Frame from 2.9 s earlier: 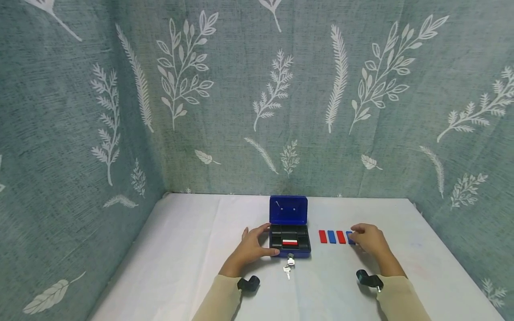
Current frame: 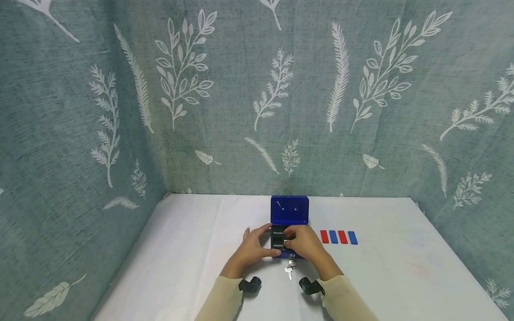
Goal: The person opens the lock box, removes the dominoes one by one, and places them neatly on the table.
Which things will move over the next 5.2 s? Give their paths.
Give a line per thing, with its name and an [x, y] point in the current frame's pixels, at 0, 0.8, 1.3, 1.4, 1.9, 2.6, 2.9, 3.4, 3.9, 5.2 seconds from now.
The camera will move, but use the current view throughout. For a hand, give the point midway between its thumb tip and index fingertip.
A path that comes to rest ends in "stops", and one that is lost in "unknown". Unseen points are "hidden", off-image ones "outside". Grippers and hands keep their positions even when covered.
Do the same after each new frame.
red domino: hidden [289, 241] [290, 241] [291, 240] [299, 232] [307, 231] [309, 230] [313, 230] [323, 233] [346, 235]
right hand: [277, 238] [280, 236] [281, 235] [282, 233] [291, 223] [300, 224] [303, 223] [305, 223] [315, 225] [339, 227]

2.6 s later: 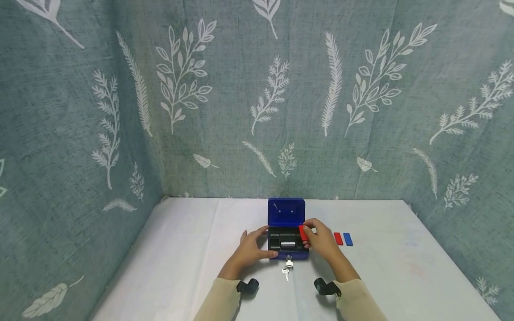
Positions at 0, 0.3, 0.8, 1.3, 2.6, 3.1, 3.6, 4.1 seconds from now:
red domino: [304, 233] [306, 232] [309, 232] [319, 235] [342, 236] [350, 235] [355, 237] [357, 238]
right hand: [296, 225] [299, 225] [302, 225] [311, 227] [335, 229] [343, 229] [349, 232] [352, 233]

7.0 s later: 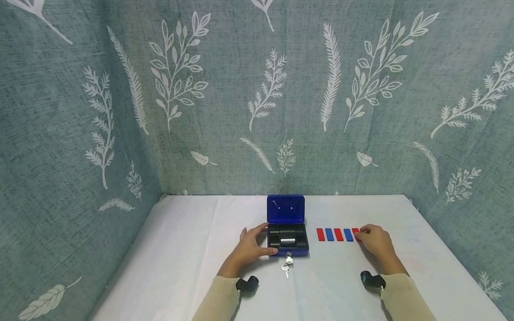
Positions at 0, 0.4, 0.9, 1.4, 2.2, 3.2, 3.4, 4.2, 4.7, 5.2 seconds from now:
right hand: [352, 232] [352, 234] [340, 230] [323, 229] [300, 229] [280, 232] [278, 233] [276, 237] stops

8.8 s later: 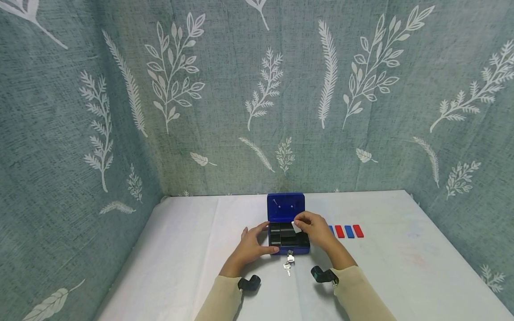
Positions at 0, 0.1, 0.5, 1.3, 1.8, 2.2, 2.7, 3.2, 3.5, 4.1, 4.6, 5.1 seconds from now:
white domino: [296, 226] [297, 227] [296, 227] [300, 229] [306, 229] [312, 230] [324, 232] [334, 232] [342, 232] [350, 231] [359, 230] [368, 230]
right hand: [287, 221] [288, 222] [288, 225] [291, 223] [296, 223] [303, 225] [314, 226] [326, 227] [333, 226] [341, 226] [351, 224] [359, 225]

